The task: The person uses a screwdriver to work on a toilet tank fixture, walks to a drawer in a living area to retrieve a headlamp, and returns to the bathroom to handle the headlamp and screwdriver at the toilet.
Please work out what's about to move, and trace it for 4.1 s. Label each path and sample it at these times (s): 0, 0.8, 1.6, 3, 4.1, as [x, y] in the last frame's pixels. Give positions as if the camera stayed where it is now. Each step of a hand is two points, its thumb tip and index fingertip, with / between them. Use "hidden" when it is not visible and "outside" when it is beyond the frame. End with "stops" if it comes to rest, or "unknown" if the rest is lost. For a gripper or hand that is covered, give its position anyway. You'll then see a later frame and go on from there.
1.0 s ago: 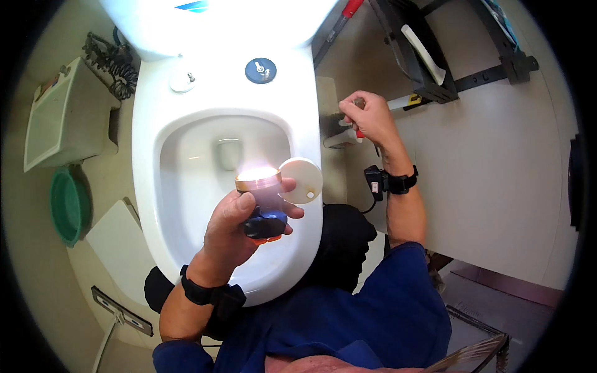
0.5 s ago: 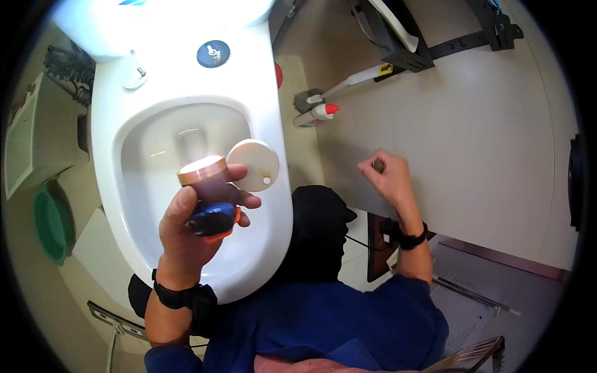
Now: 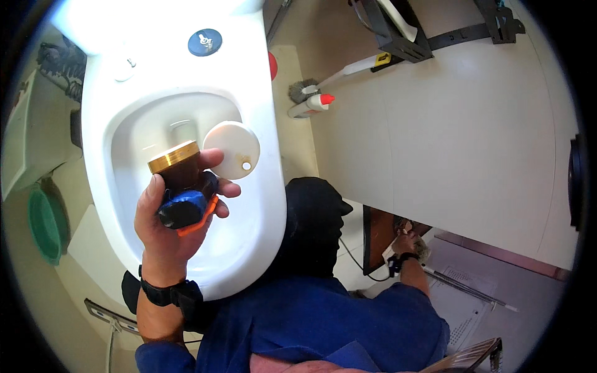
round white hinge cover: [231, 150] [223, 154] [217, 152] [202, 40] [200, 48]
small dark metal hinge fitting: [402, 228] hidden [248, 146] [224, 43] [213, 43]
right hand: [392, 240]/[394, 239] [335, 200]/[337, 194] [247, 165]/[202, 120] [208, 53]/[218, 38] [204, 54]/[201, 31]

